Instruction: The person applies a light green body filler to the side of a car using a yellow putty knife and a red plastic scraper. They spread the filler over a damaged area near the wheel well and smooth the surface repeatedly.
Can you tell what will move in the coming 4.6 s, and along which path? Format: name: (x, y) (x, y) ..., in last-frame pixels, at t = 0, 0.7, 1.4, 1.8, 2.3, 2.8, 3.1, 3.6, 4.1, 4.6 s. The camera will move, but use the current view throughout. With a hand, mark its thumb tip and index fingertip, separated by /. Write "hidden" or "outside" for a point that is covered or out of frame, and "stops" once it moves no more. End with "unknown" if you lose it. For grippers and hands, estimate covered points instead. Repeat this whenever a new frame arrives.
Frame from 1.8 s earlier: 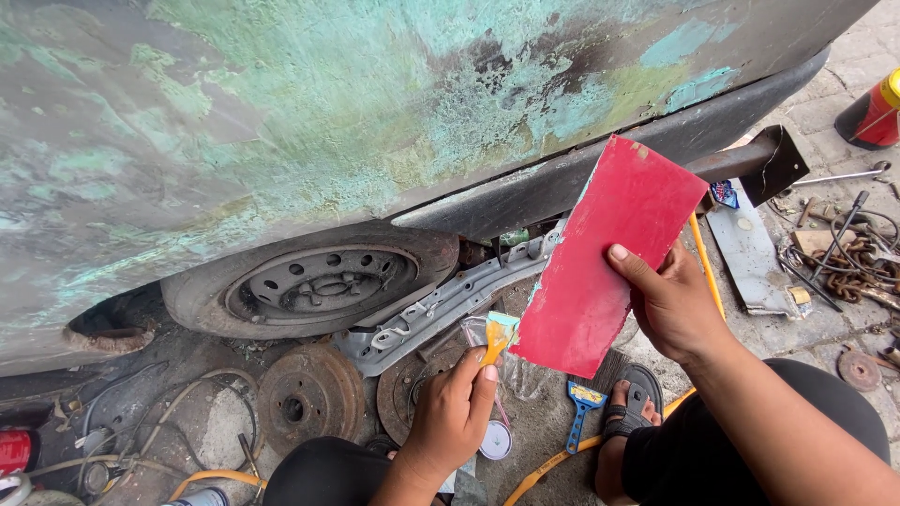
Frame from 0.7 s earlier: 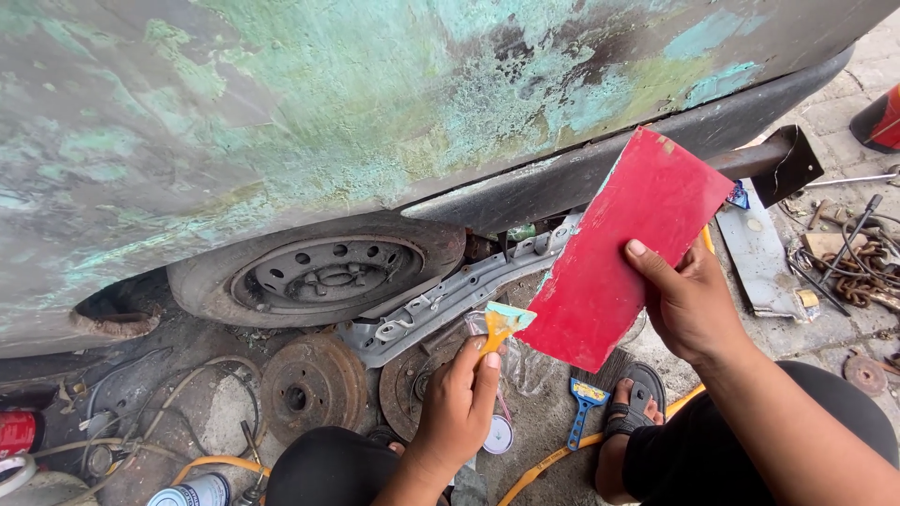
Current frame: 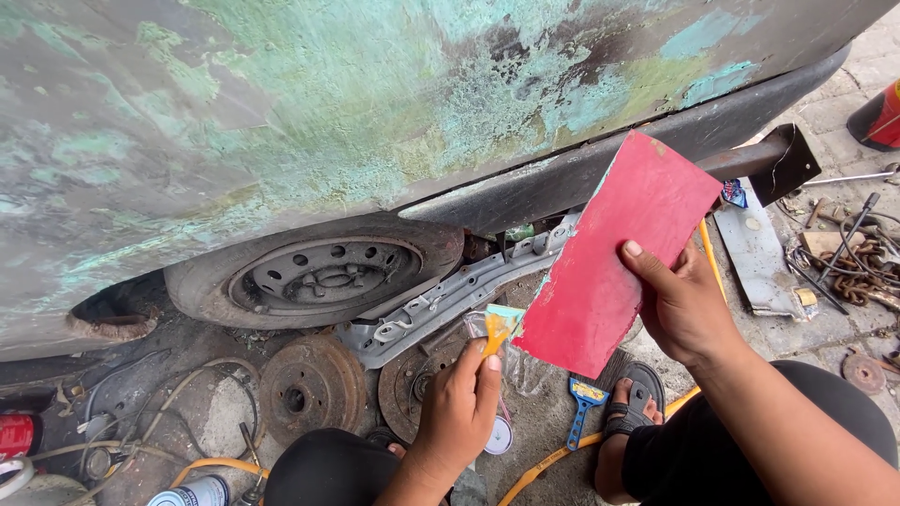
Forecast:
red plastic scraper: (616, 253) (609, 260) (630, 248) (614, 233) (547, 286) (495, 321) (470, 330) (398, 304) (450, 323) (439, 325)
yellow putty knife: (494, 342) (507, 350) (471, 332) (438, 336) (502, 344) (494, 342) (477, 341) (521, 305) (633, 291) (553, 323)
left hand: (494, 361)/(499, 360) (498, 371)/(498, 368) (486, 358)/(487, 364) (460, 353)/(470, 356) (511, 357)/(535, 358) (513, 361)/(527, 342) (491, 357)/(501, 326) (406, 324)/(398, 295) (437, 339)/(337, 308) (451, 352)/(431, 319)
right hand: (629, 248)/(626, 224) (619, 254)/(613, 230) (654, 248)/(650, 222) (653, 245)/(624, 233) (563, 318)/(539, 309) (528, 346)/(508, 330) (501, 388)/(492, 374) (554, 376)/(531, 337) (618, 307)/(620, 305) (575, 335)/(561, 285)

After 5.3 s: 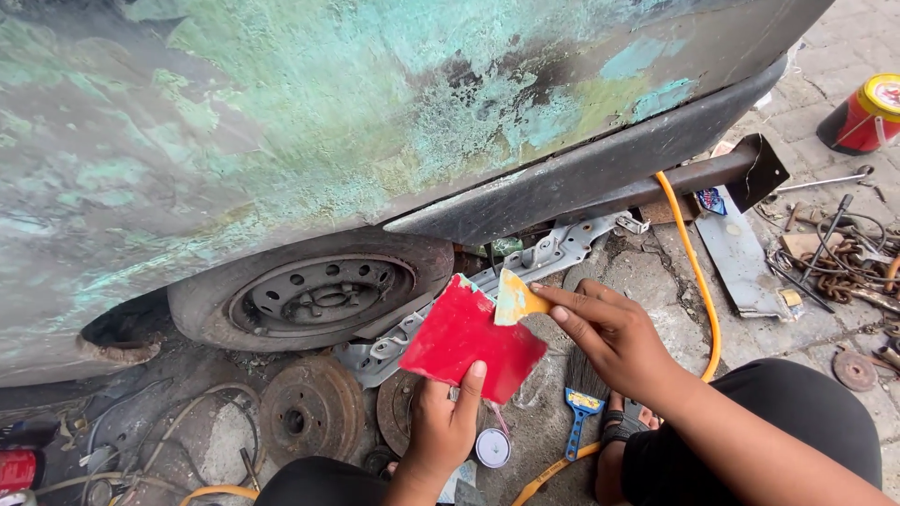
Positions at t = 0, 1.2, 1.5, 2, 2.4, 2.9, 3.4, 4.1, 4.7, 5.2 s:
red plastic scraper: (472, 342) (472, 340) (491, 342) (460, 330) (474, 337) (467, 352) (423, 342) (373, 334) (425, 343) (427, 332)
yellow putty knife: (539, 302) (538, 312) (541, 302) (540, 298) (520, 313) (575, 288) (547, 321) (517, 351) (529, 325) (532, 312)
left hand: (479, 373)/(471, 343) (477, 369)/(473, 346) (499, 379)/(485, 349) (471, 361)/(457, 338) (483, 369)/(470, 344) (478, 364)/(466, 327) (447, 357)/(426, 331) (387, 360)/(415, 337) (429, 377)/(452, 343) (422, 346)/(422, 330)
right hand: (558, 315)/(539, 287) (550, 323)/(529, 294) (552, 321)/(544, 286) (560, 320)/(547, 279) (540, 335)/(526, 298) (586, 302)/(566, 282) (561, 330)/(542, 319) (529, 364)/(511, 338) (542, 336)/(524, 316) (551, 331)/(536, 297)

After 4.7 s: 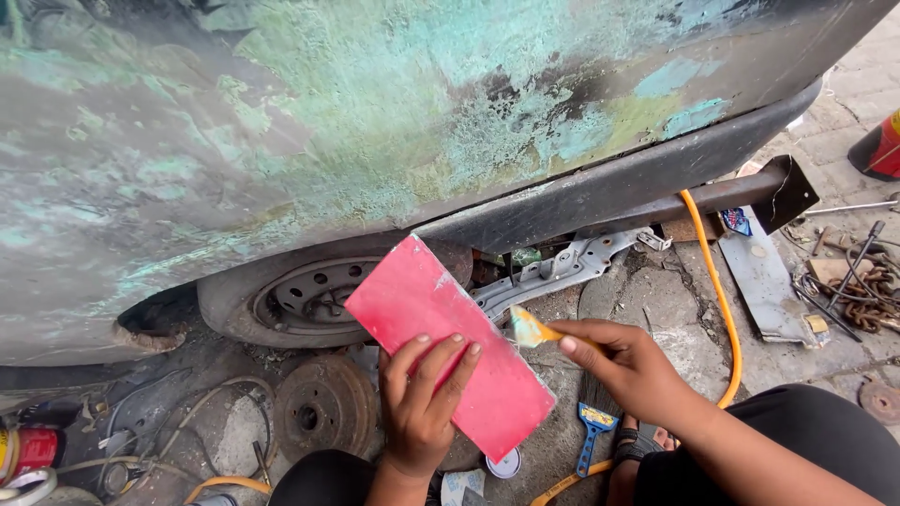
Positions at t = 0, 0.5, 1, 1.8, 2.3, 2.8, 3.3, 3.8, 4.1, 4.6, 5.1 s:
red plastic scraper: (449, 346) (448, 336) (496, 360) (471, 353) (516, 375) (477, 342) (464, 261) (616, 18) outside outside (406, 149)
yellow putty knife: (550, 335) (554, 322) (547, 333) (554, 319) (552, 319) (754, 38) outside (733, 152) (720, 155) (764, 151) (723, 120)
left hand: (451, 380)/(475, 348) (443, 349)/(443, 334) (499, 375)/(499, 369) (472, 364)/(467, 350) (528, 392)/(506, 380) (475, 349)/(469, 347) (478, 282)/(466, 269) (659, 38)/outside outside outside (447, 189)/(531, 132)
right hand: (563, 346)/(545, 326) (572, 342)/(559, 307) (558, 349)/(546, 318) (569, 336)/(557, 306) (561, 334)/(552, 309) (737, 98)/(789, 12) (721, 19)/outside (733, 181)/(742, 128) (717, 191)/(723, 144) (764, 186)/(772, 138) (720, 166)/(738, 111)

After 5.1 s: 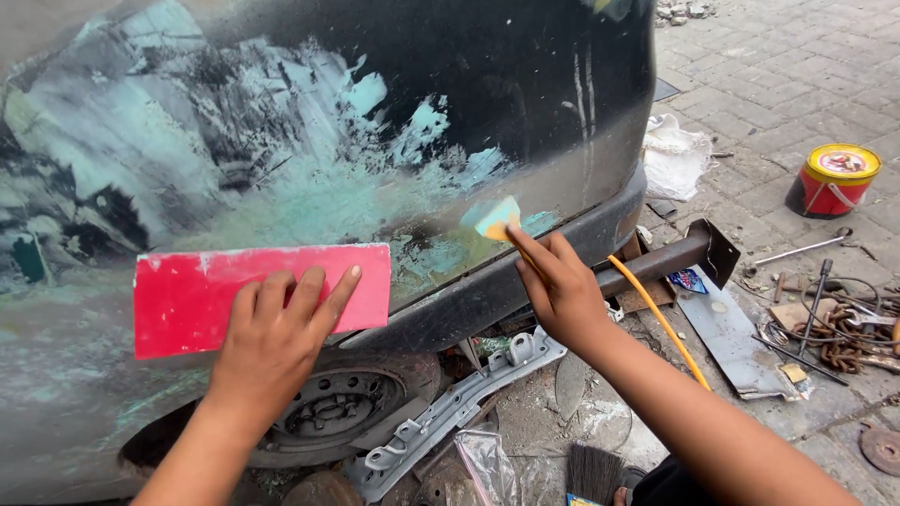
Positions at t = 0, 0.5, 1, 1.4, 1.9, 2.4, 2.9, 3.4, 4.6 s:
red plastic scraper: (263, 299) (238, 316) (207, 340) (200, 360) (260, 138) (257, 231) (337, 406) (365, 437) (412, 453)
yellow putty knife: (508, 235) (470, 192) (428, 189) (398, 159) (512, 296) (526, 292) (489, 334) (464, 403) (434, 414)
left hand: (306, 317)/(352, 272) (279, 324)/(330, 279) (250, 356)/(304, 297) (251, 371)/(299, 314) (325, 144)/(366, 97) (318, 233)/(347, 200) (341, 427)/(345, 413) (346, 449)/(361, 431) (412, 472)/(413, 466)
right hand: (522, 264)/(512, 228) (479, 222)/(468, 185) (430, 218)/(424, 180) (420, 203)/(400, 154) (518, 320)/(513, 282) (537, 312)/(523, 278) (500, 341)/(481, 327) (468, 408)/(461, 413) (438, 415)/(437, 427)

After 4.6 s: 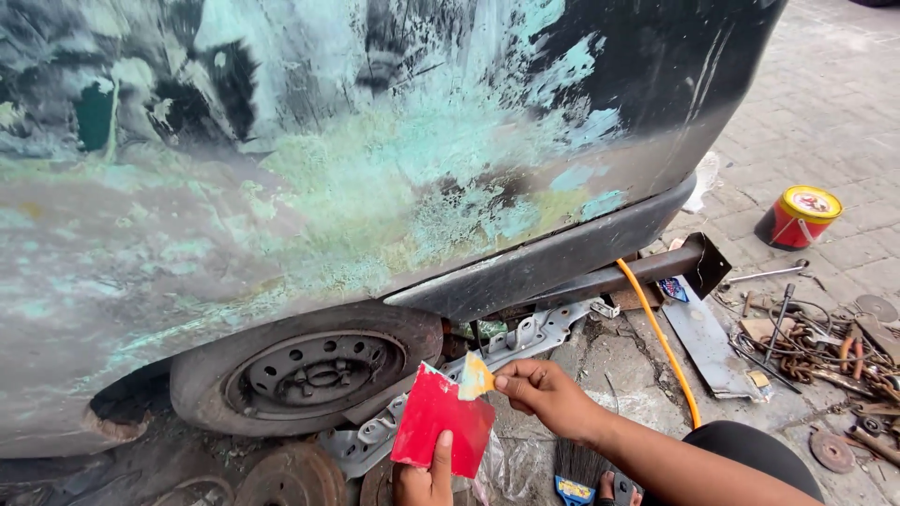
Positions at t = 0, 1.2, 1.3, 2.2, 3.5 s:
red plastic scraper: (444, 423) (451, 399) (455, 394) (473, 23) (403, 84)
yellow putty knife: (491, 381) (576, 101) (563, 113) (662, 253) (653, 260)
left hand: (448, 442)/(442, 436) (447, 401)/(440, 402) (452, 396)/(448, 397) (530, 68)/(565, 36) (455, 127)/(481, 102)
right hand: (497, 383)/(493, 395) (593, 134)/(580, 95) (585, 145)/(563, 110) (659, 270)/(657, 237) (653, 277)/(651, 248)

